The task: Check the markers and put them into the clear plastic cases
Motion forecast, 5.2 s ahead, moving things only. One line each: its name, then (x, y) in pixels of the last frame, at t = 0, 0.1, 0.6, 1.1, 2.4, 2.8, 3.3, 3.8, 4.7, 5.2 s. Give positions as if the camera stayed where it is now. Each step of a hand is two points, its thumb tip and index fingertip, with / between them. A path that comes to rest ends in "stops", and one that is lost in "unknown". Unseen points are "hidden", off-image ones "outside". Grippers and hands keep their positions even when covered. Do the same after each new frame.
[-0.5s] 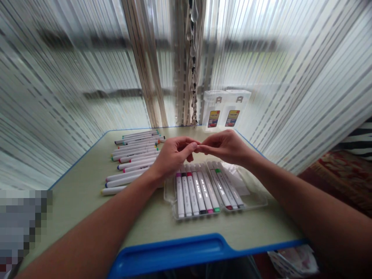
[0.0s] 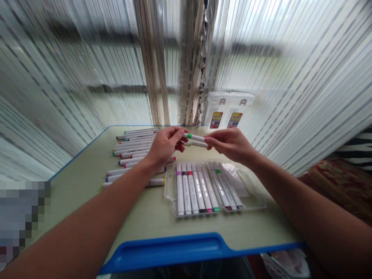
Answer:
white marker with green band: (198, 139) (195, 136) (194, 131) (200, 129) (194, 139) (190, 146) (189, 146) (196, 137) (196, 134) (200, 131)
left hand: (185, 132)/(188, 134) (180, 130)/(185, 132) (181, 125)/(183, 132) (185, 129)/(189, 129) (195, 140)/(192, 141) (204, 147)/(200, 147) (205, 148)/(205, 146) (196, 137)/(194, 137) (195, 134)/(191, 137) (189, 133)/(191, 131)
right hand: (203, 140)/(203, 145) (205, 138)/(202, 141) (209, 130)/(207, 131) (215, 125)/(213, 127) (209, 136)/(207, 137) (203, 146)/(202, 146) (202, 145)/(201, 147) (210, 133)/(206, 136) (211, 132)/(208, 131) (216, 128)/(214, 127)

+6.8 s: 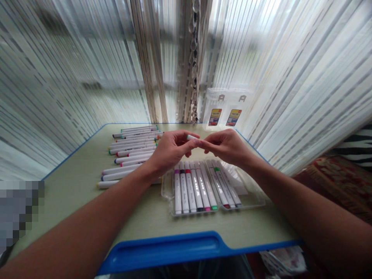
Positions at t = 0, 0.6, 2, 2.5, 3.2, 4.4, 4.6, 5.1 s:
white marker with green band: (198, 140) (193, 134) (193, 133) (211, 142) (213, 146) (195, 123) (201, 124) (199, 142)
left hand: (204, 142)/(202, 141) (183, 119)/(182, 126) (195, 123)/(195, 120) (214, 148)/(219, 141) (216, 153)/(221, 144) (181, 120)/(175, 121) (190, 130)/(185, 129) (195, 145)/(197, 143)
right hand: (195, 145)/(204, 153) (201, 138)/(202, 148) (196, 154)/(197, 151) (200, 144)/(204, 146) (205, 144)/(206, 147) (209, 129)/(207, 122) (213, 127)/(213, 118) (201, 151)/(197, 136)

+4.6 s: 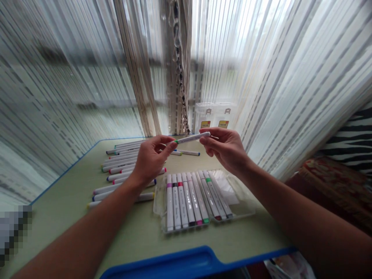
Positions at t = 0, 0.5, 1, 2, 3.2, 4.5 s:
white marker with green band: (189, 139) (188, 156) (188, 161) (188, 162) (195, 145) (221, 186)
left hand: (180, 145)/(176, 143) (186, 159)/(187, 156) (185, 158)/(187, 159) (185, 162)/(189, 160) (183, 148)/(182, 148) (237, 214)/(237, 204)
right hand: (199, 141)/(199, 133) (188, 166)/(183, 153) (188, 172)/(182, 161) (185, 170)/(181, 161) (204, 148)/(208, 147) (215, 180)/(210, 169)

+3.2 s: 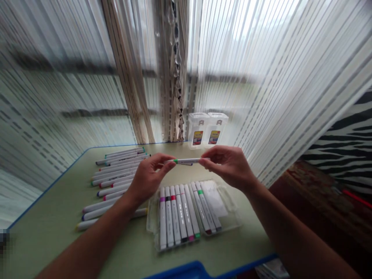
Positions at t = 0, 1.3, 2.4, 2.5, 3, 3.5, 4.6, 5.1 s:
white marker with green band: (188, 161) (212, 198) (216, 206) stops
white marker with blue cap: (183, 164) (183, 164) (183, 164) (178, 162) (181, 161) (186, 148) (174, 154) (167, 162)
left hand: (176, 163)/(176, 162) (226, 227)/(226, 216) (208, 208)/(205, 200) (187, 185)/(186, 181) (160, 166)/(161, 167) (151, 160)/(153, 164) (171, 153)/(174, 157) (165, 155)/(165, 151)
right hand: (197, 166)/(201, 163) (207, 192)/(203, 179) (194, 167)/(194, 165) (189, 165)/(189, 162) (189, 165)/(189, 167) (192, 156)/(193, 161) (185, 161)/(188, 159) (178, 170)/(183, 171)

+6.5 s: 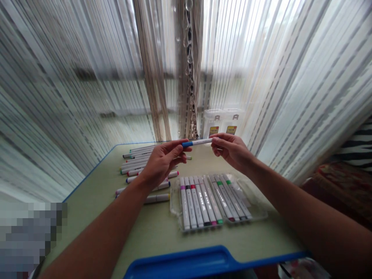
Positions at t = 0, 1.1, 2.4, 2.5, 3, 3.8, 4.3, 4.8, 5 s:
white marker with blue cap: (197, 143) (198, 148) (196, 144) (196, 144) (198, 148) (197, 155) (199, 150) stops
left hand: (185, 147)/(189, 142) (187, 150)/(190, 150) (185, 149)/(186, 144) (185, 150)/(186, 144) (182, 146)/(182, 147) (186, 151)/(186, 156) (189, 156)/(191, 148) (186, 151)/(186, 149) (188, 153)/(187, 152)
right hand: (212, 140)/(211, 139) (211, 142)/(209, 142) (211, 142)/(210, 142) (211, 142)/(211, 143) (206, 151)/(206, 149) (201, 160)/(203, 158) (208, 153)/(206, 150) (206, 153)/(206, 148) (205, 153)/(206, 149)

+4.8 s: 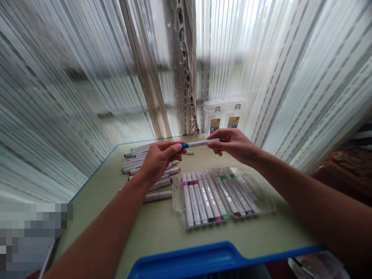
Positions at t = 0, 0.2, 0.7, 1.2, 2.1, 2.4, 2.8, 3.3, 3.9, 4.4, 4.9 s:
white marker with blue cap: (199, 143) (200, 144) (200, 147) (201, 153) (198, 149) (195, 146) (192, 143) (193, 143) (195, 140) (196, 138) (197, 141)
left hand: (185, 146)/(186, 144) (188, 148)/(187, 148) (191, 151)/(189, 149) (200, 155)/(195, 155) (190, 147)/(192, 148) (182, 143)/(184, 145) (179, 142)/(181, 143) (179, 141)/(181, 143) (183, 140)/(185, 142) (183, 143)/(189, 138) (187, 146)/(189, 142)
right hand: (207, 147)/(206, 142) (206, 147)/(207, 143) (205, 150)/(206, 147) (199, 159)/(204, 156) (199, 153)/(202, 154) (203, 147)/(202, 148) (207, 144)/(201, 141) (206, 150)/(202, 141) (208, 139)/(207, 138) (211, 134)/(212, 135) (210, 137)/(213, 138)

